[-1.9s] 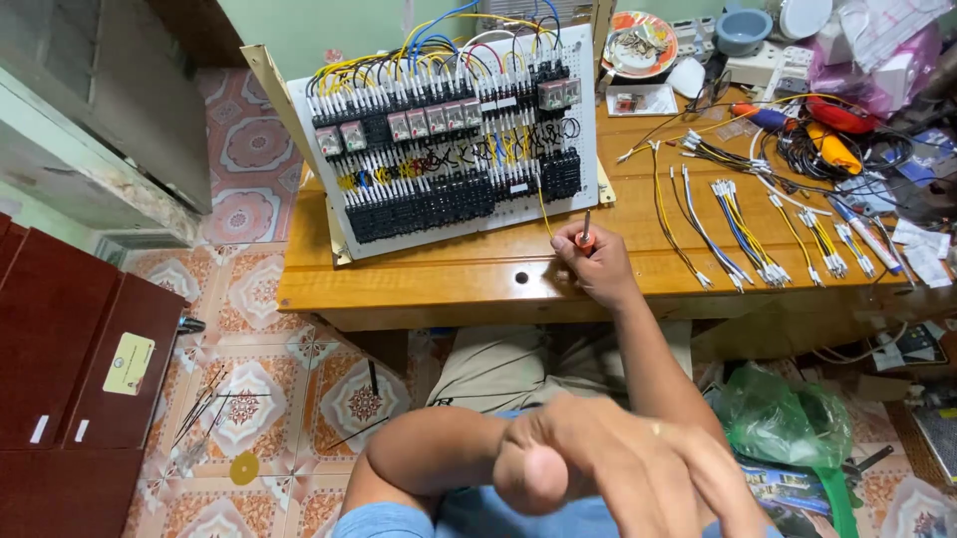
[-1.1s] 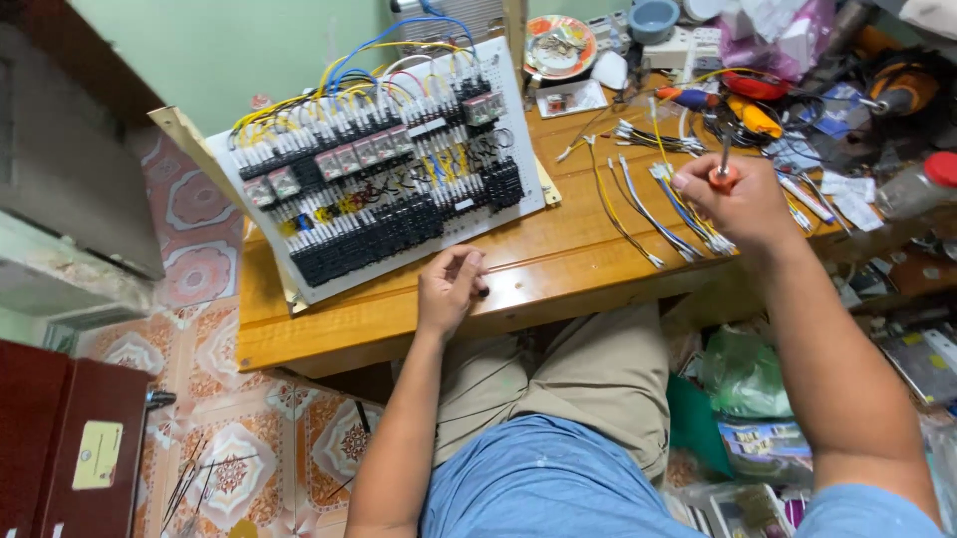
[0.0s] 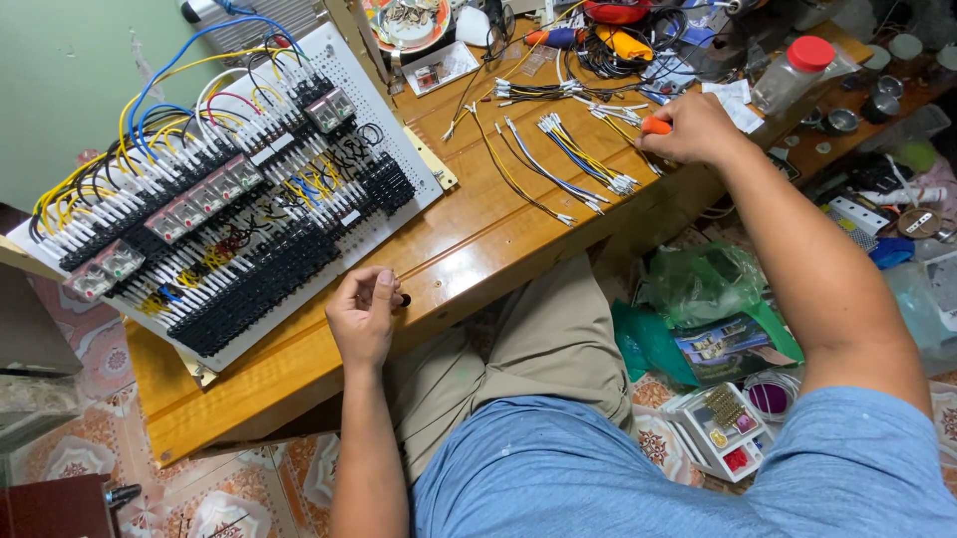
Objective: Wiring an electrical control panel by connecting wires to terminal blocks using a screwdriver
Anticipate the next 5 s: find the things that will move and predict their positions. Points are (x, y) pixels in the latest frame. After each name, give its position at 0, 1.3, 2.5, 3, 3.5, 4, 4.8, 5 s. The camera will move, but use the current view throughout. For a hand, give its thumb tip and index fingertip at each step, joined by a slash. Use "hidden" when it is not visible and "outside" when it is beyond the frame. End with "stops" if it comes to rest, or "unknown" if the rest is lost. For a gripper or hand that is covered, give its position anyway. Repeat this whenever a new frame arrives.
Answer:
orange and blue screwdriver: (656, 127) (539, 128) (238, 224) (183, 254) (181, 272) hidden hidden hidden
left hand: (388, 273)/(392, 274) (298, 256)/(297, 250) (216, 255)/(215, 237) (211, 264)/(206, 257) (233, 259)/(228, 255) (227, 258)/(219, 260) (233, 258)/(221, 269) (219, 258)/(227, 273)
right hand: (636, 141)/(646, 137) (560, 136)/(556, 122) (250, 231)/(242, 220) (194, 259)/(185, 257) (182, 259)/(179, 263) (154, 293)/(136, 296) (158, 314)/(173, 307) (166, 284)/(156, 284)

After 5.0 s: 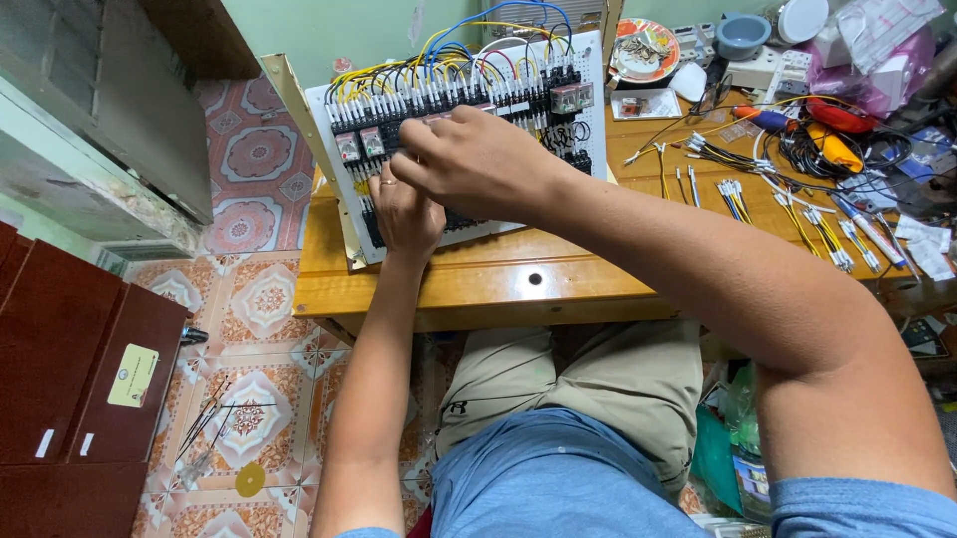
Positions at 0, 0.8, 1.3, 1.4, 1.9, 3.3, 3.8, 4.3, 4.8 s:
orange and blue screwdriver: hidden hidden hidden (428, 150) (458, 195) hidden hidden hidden hidden
left hand: (431, 175)/(432, 189) (428, 167)/(423, 172) (422, 168)/(423, 174) (423, 166)/(428, 158) (443, 172)/(440, 165) (443, 175)/(446, 159) (444, 171)/(438, 156) stops
right hand: (424, 171)/(416, 168) (436, 152)/(420, 152) (431, 154)/(431, 161) (444, 160)/(436, 162) (458, 195)/(470, 182) (448, 250)/(440, 243) (448, 244)/(436, 230) (450, 238)/(428, 222) (454, 232)/(429, 217)

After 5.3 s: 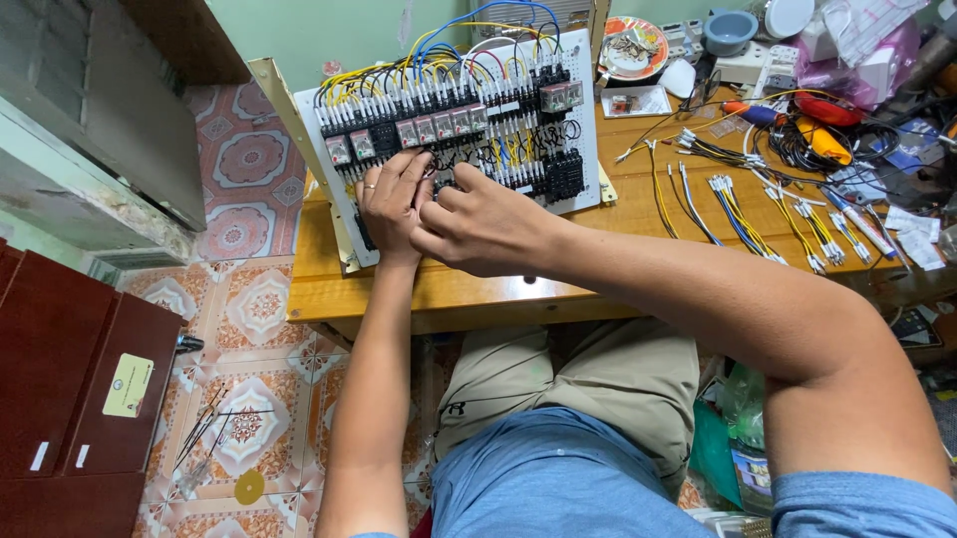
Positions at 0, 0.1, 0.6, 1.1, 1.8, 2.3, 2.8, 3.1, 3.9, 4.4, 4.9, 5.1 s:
orange and blue screwdriver: hidden hidden (564, 171) (582, 216) (582, 233) (573, 246) stops
short black wire: hidden hidden (426, 164) (545, 224) (544, 229) (534, 239) (536, 245) (535, 247) (539, 239) stops
left hand: (437, 170)/(429, 153) (438, 171)/(429, 154) (431, 174)/(429, 162) (558, 231)/(556, 224) (538, 223)/(531, 222) (528, 218)/(522, 223) (524, 216)/(525, 226) (524, 217)/(522, 225) (530, 223)/(524, 216) (527, 214)/(529, 230) (529, 216)/(530, 232) (540, 226)/(533, 229)
right hand: (439, 231)/(424, 222) (441, 236)/(428, 221) (569, 187)/(575, 166) (560, 226)/(554, 207) (554, 235)/(554, 236) (544, 256)/(542, 256) (546, 262)/(549, 266) (543, 262)/(551, 269) (548, 250)/(553, 258) stops

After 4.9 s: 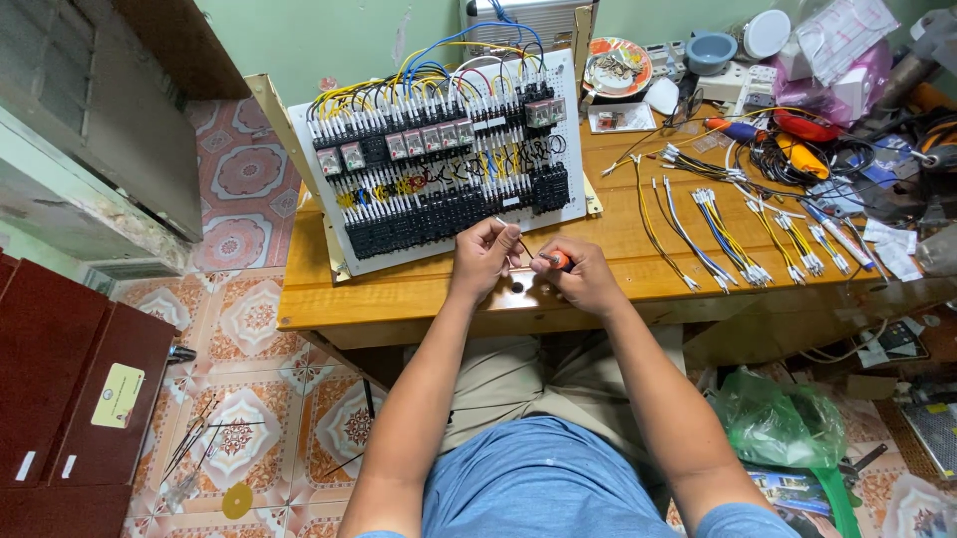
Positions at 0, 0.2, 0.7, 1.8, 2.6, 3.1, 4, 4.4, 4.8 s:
orange and blue screwdriver: (559, 260) (559, 257) (559, 259) (577, 252) (589, 253) (729, 150) (733, 150) (760, 120) (643, 138)
short black wire: (523, 245) (526, 247) (524, 246) (535, 253) (541, 258) (699, 153) (699, 152) hidden hidden
left hand: (516, 224)/(517, 239) (527, 234)/(521, 237) (519, 227)/(519, 234) (525, 241)/(520, 246) (534, 251)/(526, 253) (549, 263)/(546, 251) (549, 263)/(544, 256) (549, 260)/(546, 252) (450, 193)/(449, 190)
right hand: (532, 266)/(538, 271) (533, 262)/(538, 266) (532, 262)/(536, 264) (552, 261)/(555, 264) (574, 265)/(576, 269) (699, 165)/(712, 168) (717, 164)/(724, 155) (751, 138)/(753, 120) (662, 157)/(663, 116)

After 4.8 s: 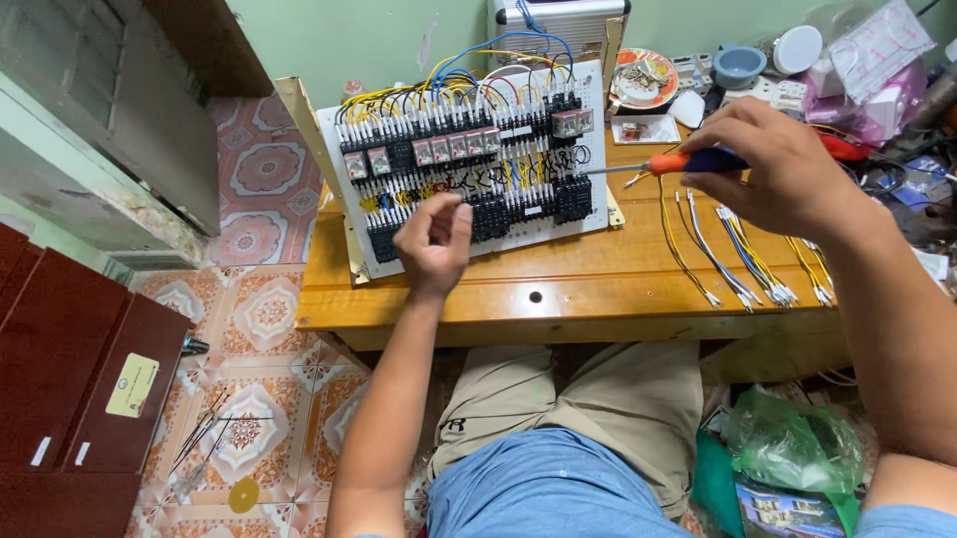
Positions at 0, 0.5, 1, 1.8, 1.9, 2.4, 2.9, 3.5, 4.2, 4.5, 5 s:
orange and blue screwdriver: (668, 163) (519, 172) (437, 174) hidden hidden hidden hidden hidden hidden hidden hidden
left hand: (470, 211)/(469, 207) (401, 198)/(406, 188) (422, 199)/(425, 193) (436, 200)/(420, 196) (437, 199)/(420, 189) (424, 193)/(416, 191) (424, 193)/(425, 208) (416, 201)/(417, 211) (410, 197)/(418, 210) (414, 192)/(419, 223) (416, 191)/(414, 214)
right hand: (687, 183)/(690, 142) (530, 181)/(534, 159) (443, 177)/(439, 178) (403, 203)/(388, 195) (407, 195)/(388, 191) (411, 196)/(404, 200) (423, 189)/(400, 177) (427, 175)/(410, 171) (409, 204)/(395, 182) (411, 197)/(394, 173) (421, 176)/(414, 179)

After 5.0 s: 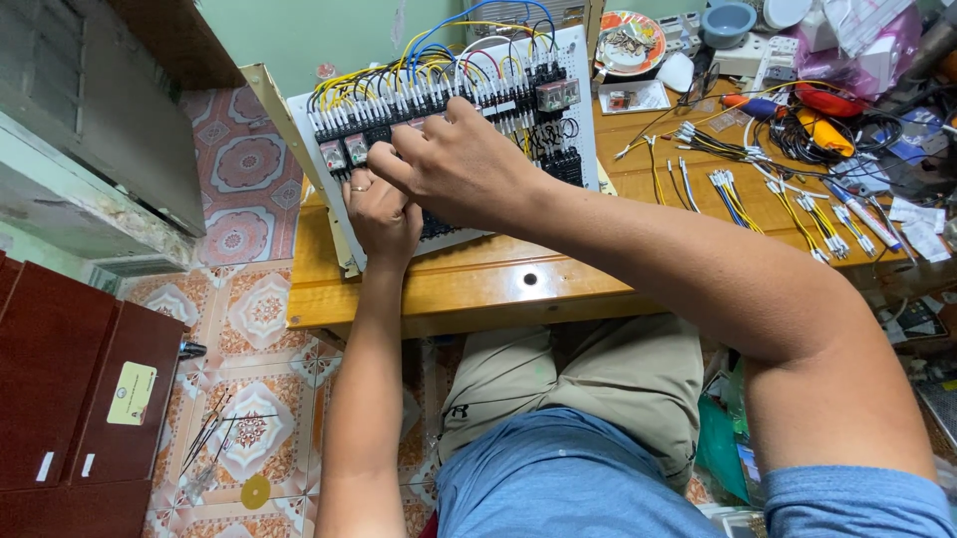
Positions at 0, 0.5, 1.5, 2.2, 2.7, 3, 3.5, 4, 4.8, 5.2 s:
left hand: (406, 174)/(406, 200) (419, 171)/(422, 177) (424, 179)/(430, 172) (420, 176)/(426, 171) (416, 169)/(409, 160) stops
right hand: (411, 159)/(404, 163) (443, 173)/(469, 167) (420, 245)/(413, 222) (426, 249)/(418, 245) (424, 230)/(408, 221) (429, 226)/(406, 213) (427, 235)/(405, 224) (428, 232)/(400, 220) (422, 240)/(403, 232) (424, 228)/(432, 217)

